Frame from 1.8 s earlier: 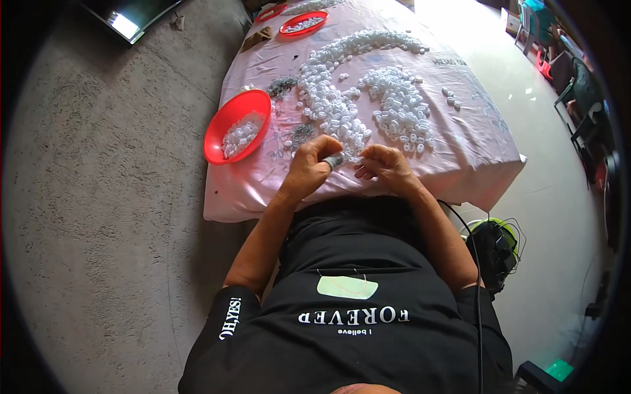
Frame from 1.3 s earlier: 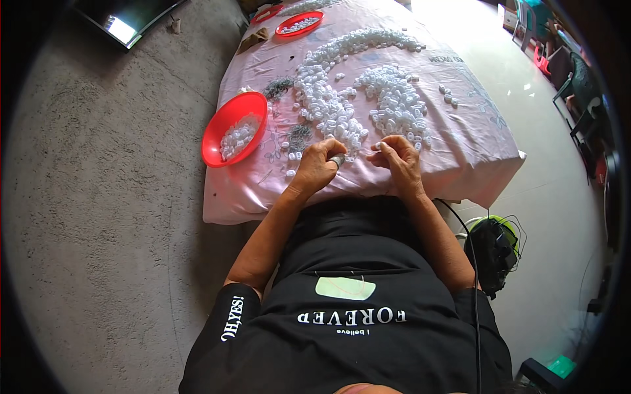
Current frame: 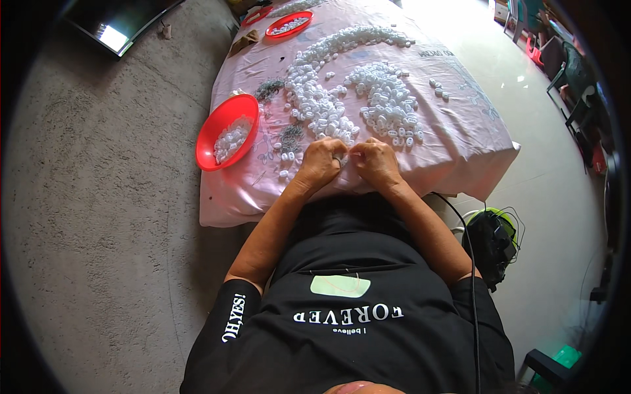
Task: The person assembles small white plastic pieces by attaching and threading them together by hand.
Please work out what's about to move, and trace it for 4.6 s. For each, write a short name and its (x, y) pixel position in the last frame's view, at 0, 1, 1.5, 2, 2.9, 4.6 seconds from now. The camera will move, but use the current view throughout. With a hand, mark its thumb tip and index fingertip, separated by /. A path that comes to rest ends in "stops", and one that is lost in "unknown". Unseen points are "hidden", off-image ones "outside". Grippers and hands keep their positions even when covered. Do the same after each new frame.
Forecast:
left hand: (336, 157)/(345, 153) (331, 170)/(339, 160) (339, 164)/(344, 155) (344, 165)/(348, 157) (344, 166)/(347, 158) (330, 156)/(352, 141)

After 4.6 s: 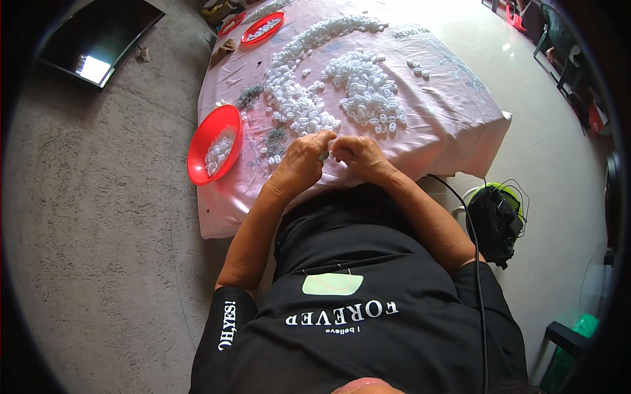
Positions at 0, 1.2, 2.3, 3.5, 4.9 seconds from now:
small white plastic shell: hidden (332, 142) (325, 154) (339, 158) (343, 161)
left hand: (313, 154)/(333, 136) (328, 149)/(331, 147) (323, 160)/(323, 159) (333, 161)/(338, 161) (337, 165)/(339, 165)
right hand: (336, 154)/(335, 152) (335, 144)/(336, 143) (361, 144)/(354, 140) (347, 142)/(340, 141) (355, 141)/(347, 139)

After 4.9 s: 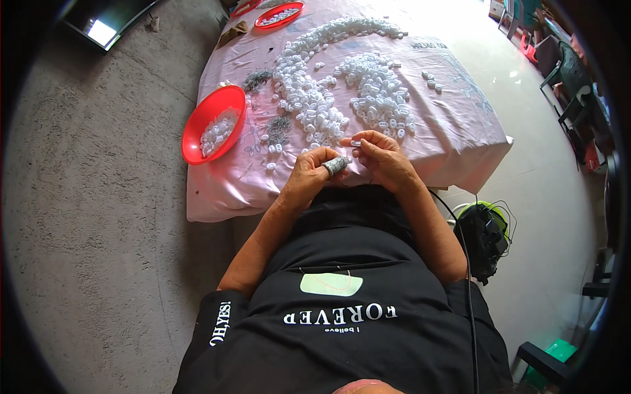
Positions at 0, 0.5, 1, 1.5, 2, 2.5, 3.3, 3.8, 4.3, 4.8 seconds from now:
small white plastic insert: (356, 144) (351, 150) (351, 153) (350, 155) (349, 156) (349, 158) (350, 157) (351, 157) (352, 159) (354, 162)
right hand: (363, 141)/(355, 138) (360, 149)/(348, 143) (359, 150)/(346, 142) (357, 152)/(342, 139) (355, 156)/(341, 138) (354, 160)/(341, 140) (352, 159)/(344, 133) (354, 162)/(344, 135) (357, 167)/(347, 139) (358, 169)/(347, 149)

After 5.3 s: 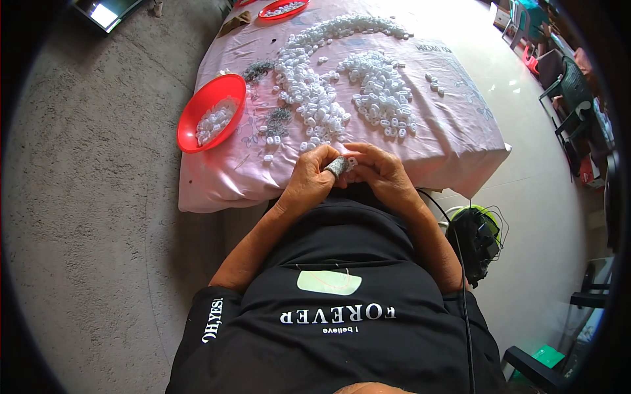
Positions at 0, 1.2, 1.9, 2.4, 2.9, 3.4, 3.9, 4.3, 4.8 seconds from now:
left hand: (343, 163)/(345, 165) (343, 171)/(347, 157) (341, 166)/(346, 161) (339, 164)/(342, 156) (333, 165)/(341, 155) (331, 164)/(340, 154) (328, 170)/(342, 156) (329, 169)/(339, 157) (339, 175)/(341, 154)

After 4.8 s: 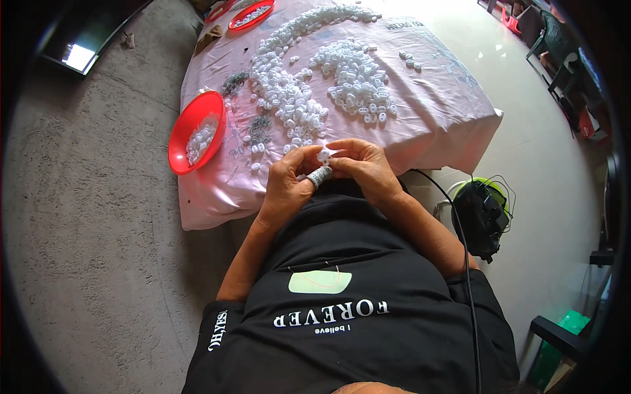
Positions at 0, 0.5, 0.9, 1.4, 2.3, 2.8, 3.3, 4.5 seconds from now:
left hand: (323, 172)/(322, 151) (320, 172)/(319, 151) (321, 172)/(321, 154) (315, 173)/(319, 152) (310, 173)/(320, 150) (312, 173)/(320, 152) (315, 167)/(320, 153) (313, 168)/(318, 155)

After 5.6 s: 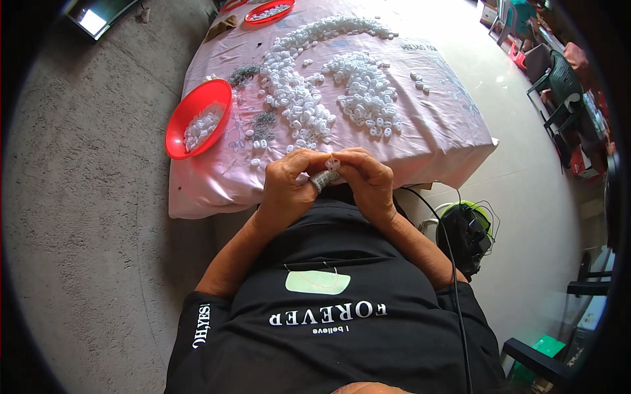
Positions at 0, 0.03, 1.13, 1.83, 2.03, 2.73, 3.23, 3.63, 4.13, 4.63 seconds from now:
left hand: (325, 174)/(329, 159) (325, 174)/(330, 159) (324, 178)/(336, 158) (325, 171)/(334, 158) (331, 171)/(334, 159) (201, 118)/(199, 108) (257, 150)/(265, 137) (283, 157)/(289, 148) (287, 156)/(295, 145) (295, 151)/(295, 147)
right hand: (340, 169)/(335, 159) (341, 169)/(336, 158) (345, 167)/(341, 158) (346, 166)/(341, 159) (341, 165)/(336, 157) (325, 182)/(322, 175) (330, 184)/(327, 178) (346, 164)/(342, 157) (339, 153)/(337, 148) (337, 155)/(335, 150)

